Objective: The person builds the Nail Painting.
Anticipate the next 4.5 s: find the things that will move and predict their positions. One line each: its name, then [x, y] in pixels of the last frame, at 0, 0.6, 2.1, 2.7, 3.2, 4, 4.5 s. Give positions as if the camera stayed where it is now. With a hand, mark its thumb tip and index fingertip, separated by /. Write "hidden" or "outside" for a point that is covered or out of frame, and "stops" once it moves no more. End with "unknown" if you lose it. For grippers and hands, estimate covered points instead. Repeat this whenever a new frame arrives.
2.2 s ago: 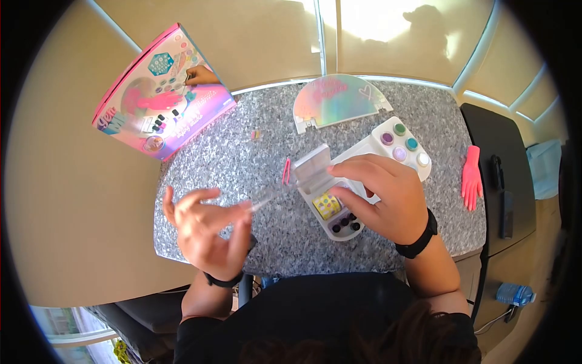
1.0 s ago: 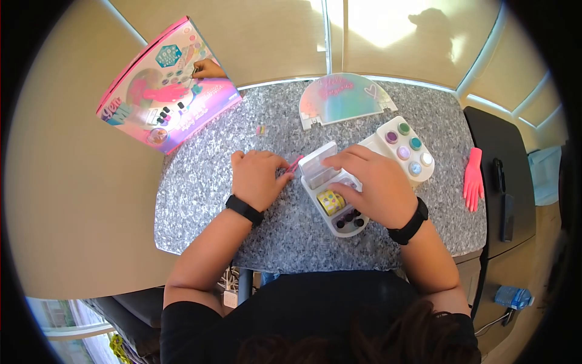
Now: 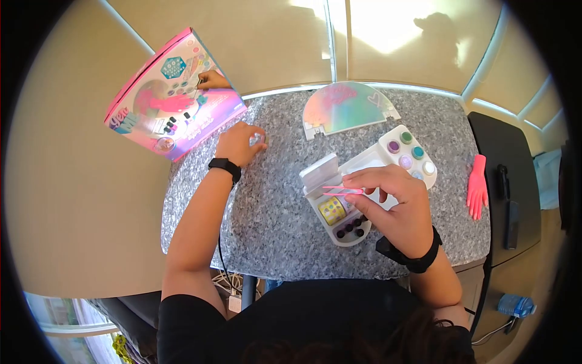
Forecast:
white nail sticker sheet: [321, 185] [321, 185] hidden hidden hidden [312, 187] [314, 173]
pink tweezers: [344, 191] [353, 194] [344, 197] [345, 198] [344, 192] [340, 179] [340, 170]
small clear gem sheet: [257, 139] [259, 145] [312, 195] [312, 195] hidden hidden hidden
left hand: [264, 143]/[260, 133] [266, 152]/[262, 142] [303, 197]/[301, 192] [304, 196]/[302, 194] [306, 198]/[303, 190] [293, 198]/[288, 192] [290, 195]/[287, 190]
right hand: [351, 197]/[349, 182] [355, 199]/[356, 186] [345, 202]/[354, 190] [346, 203]/[355, 191] [344, 195]/[348, 184] [343, 178]/[348, 172] [376, 199]/[363, 169]

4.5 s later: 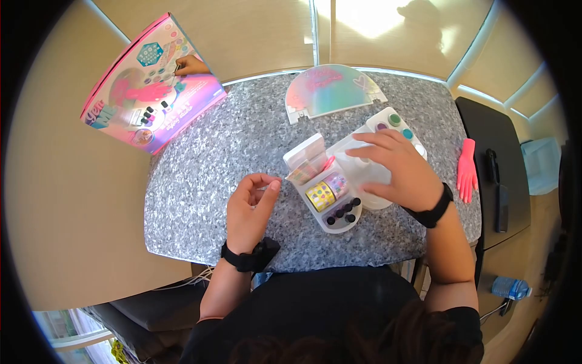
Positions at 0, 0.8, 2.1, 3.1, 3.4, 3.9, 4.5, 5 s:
pink practice hand: [467, 171] [463, 167] [367, 160] stops
holographic semicircular backdrop: [332, 90] [332, 90] [332, 90] [325, 101] [332, 92] [339, 102] [342, 110] [343, 113]
left hand: [276, 182]/[272, 177] [273, 182]/[279, 168] [257, 159]/[258, 147] [287, 125]/[293, 126] [289, 140]/[294, 133] [292, 141]/[299, 137] [289, 147]/[297, 138] [285, 154]/[294, 139]
right hand: [366, 183]/[352, 152] [457, 174]/[475, 152] [392, 130]/[387, 106] [380, 102]/[378, 99] [385, 103]/[376, 92] [386, 105]/[378, 101] [387, 106]/[382, 102] [391, 110]/[384, 101]

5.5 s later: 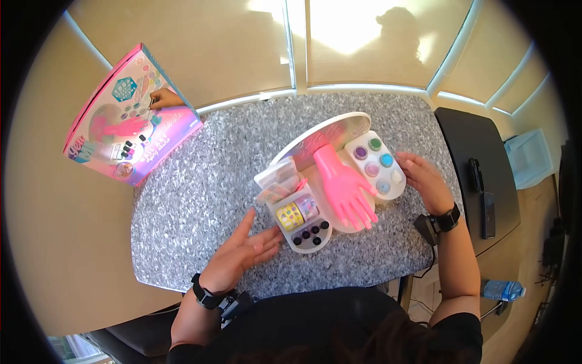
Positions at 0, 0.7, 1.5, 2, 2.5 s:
holographic semicircular backdrop: [322, 138] [313, 88] [308, 93] stops
white nail station tray: [338, 192] [311, 148] [312, 155] stops
left hand: [261, 238]/[252, 209] [252, 161]/[234, 141] [212, 178]/[223, 190] [212, 177]/[223, 195] [214, 177]/[225, 195]
right hand: [406, 158]/[396, 152] [376, 148]/[375, 132] [422, 157]/[407, 163] [425, 156]/[411, 174] [425, 156]/[411, 174]

